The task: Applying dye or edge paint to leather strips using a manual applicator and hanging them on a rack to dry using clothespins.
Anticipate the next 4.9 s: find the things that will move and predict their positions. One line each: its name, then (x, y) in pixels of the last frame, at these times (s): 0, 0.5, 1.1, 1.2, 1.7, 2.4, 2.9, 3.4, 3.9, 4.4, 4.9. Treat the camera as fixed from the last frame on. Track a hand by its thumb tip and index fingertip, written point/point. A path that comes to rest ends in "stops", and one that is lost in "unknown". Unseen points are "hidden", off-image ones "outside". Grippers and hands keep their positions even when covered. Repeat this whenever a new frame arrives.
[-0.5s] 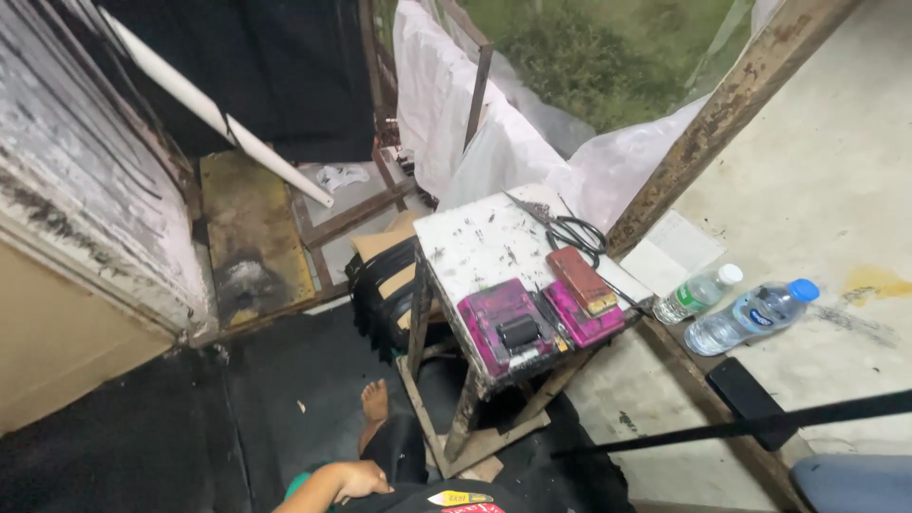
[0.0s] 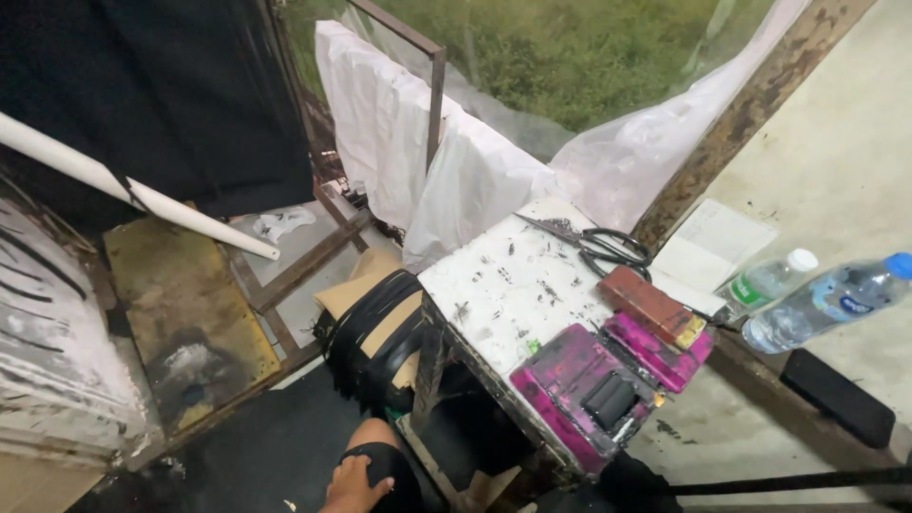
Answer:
black leather strip: hidden hidden hidden hidden hidden (410, 342) (414, 400) (391, 380) (405, 374) (400, 373) (405, 362)
left hand: (393, 475)/(369, 460) (383, 464)/(366, 431) (391, 376)/(386, 367) (387, 368)/(379, 361) (388, 360)/(377, 351) (397, 373)/(392, 365) (415, 417)/(425, 410) (367, 336)/(373, 330) (361, 319)/(365, 317) (352, 317)/(354, 313) (354, 292)/(363, 294)

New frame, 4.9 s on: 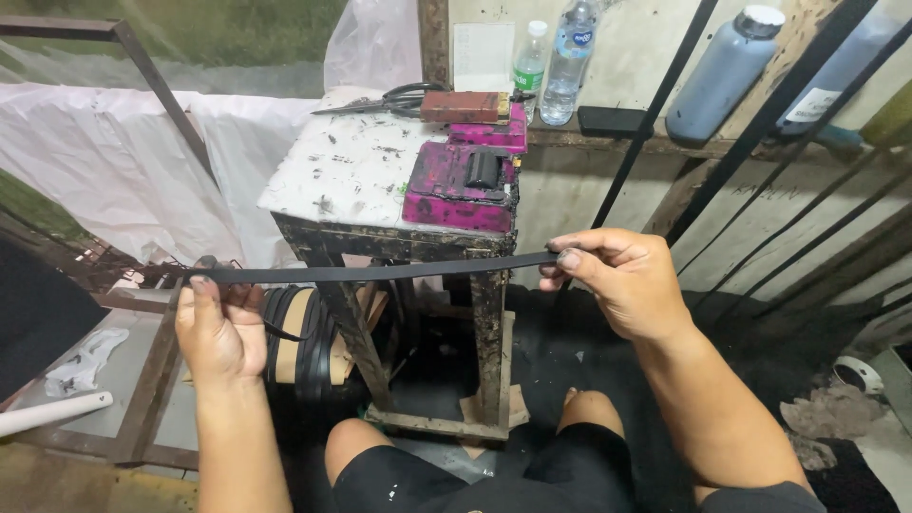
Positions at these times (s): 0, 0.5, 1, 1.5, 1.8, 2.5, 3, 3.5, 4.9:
black leather strip: (292, 275) (264, 242) (267, 166) (334, 143) (321, 146) (309, 143) (325, 150) (276, 168) (308, 161)
left hand: (194, 274)/(207, 272) (173, 249)/(189, 242) (216, 176)/(220, 223) (370, 141)/(368, 127) (353, 147)/(352, 133) (336, 139)/(334, 132) (348, 147)/(348, 142) (426, 160)/(424, 143) (454, 162)/(453, 153)
right hand: (563, 258)/(555, 244) (548, 235)/(545, 210) (492, 102)/(489, 98) (494, 113)/(490, 110) (490, 142)/(478, 135) (472, 156)/(464, 152) (486, 158)/(476, 153) (489, 158)/(479, 153) (585, 159)/(585, 159)

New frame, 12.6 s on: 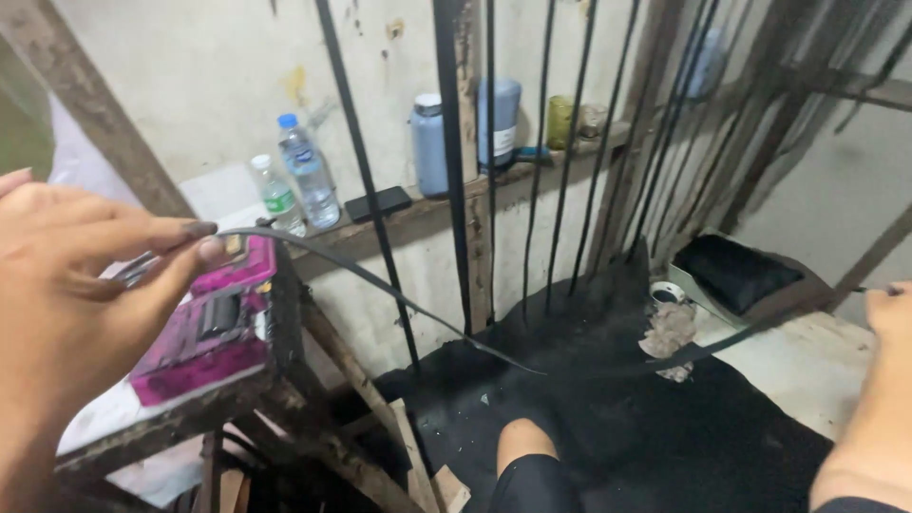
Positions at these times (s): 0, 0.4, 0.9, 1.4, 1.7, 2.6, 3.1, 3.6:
black leather strip: (492, 352) (523, 340) (616, 271) (782, 210) outside outside outside outside
left hand: (225, 245)/(203, 244) (339, 161)/(333, 155) outside outside outside outside outside outside
right hand: (875, 289)/(885, 292) (805, 338)/(800, 340) (815, 403)/(800, 399) (869, 373)/(851, 366) outside outside outside outside

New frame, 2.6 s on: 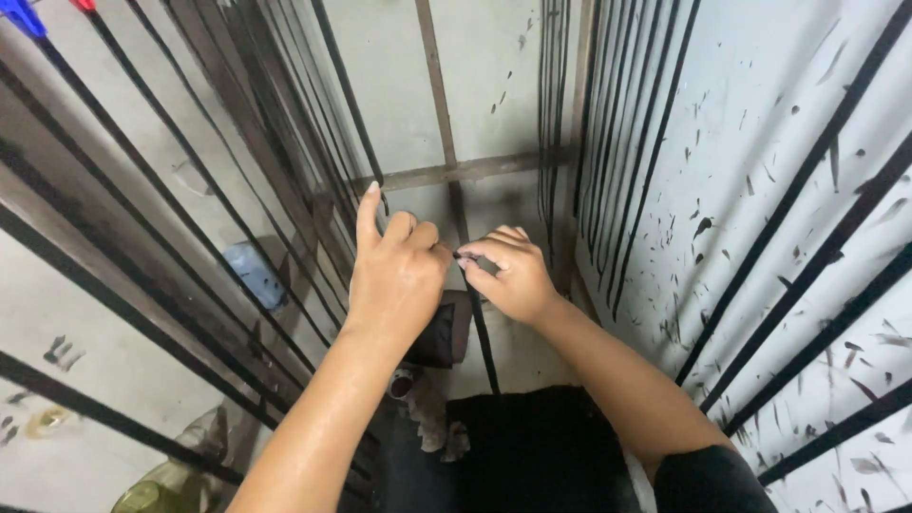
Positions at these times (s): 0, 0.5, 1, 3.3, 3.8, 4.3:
black leather strip: (482, 335) (511, 236) (541, 170) (593, 22) (590, 15) (589, 7)
left hand: (445, 245)/(438, 253) (429, 183)/(432, 166) (474, 102)/(464, 108) unknown
right hand: (464, 258)/(460, 256) (523, 137)/(525, 130) (572, 62)/(573, 53) outside outside outside

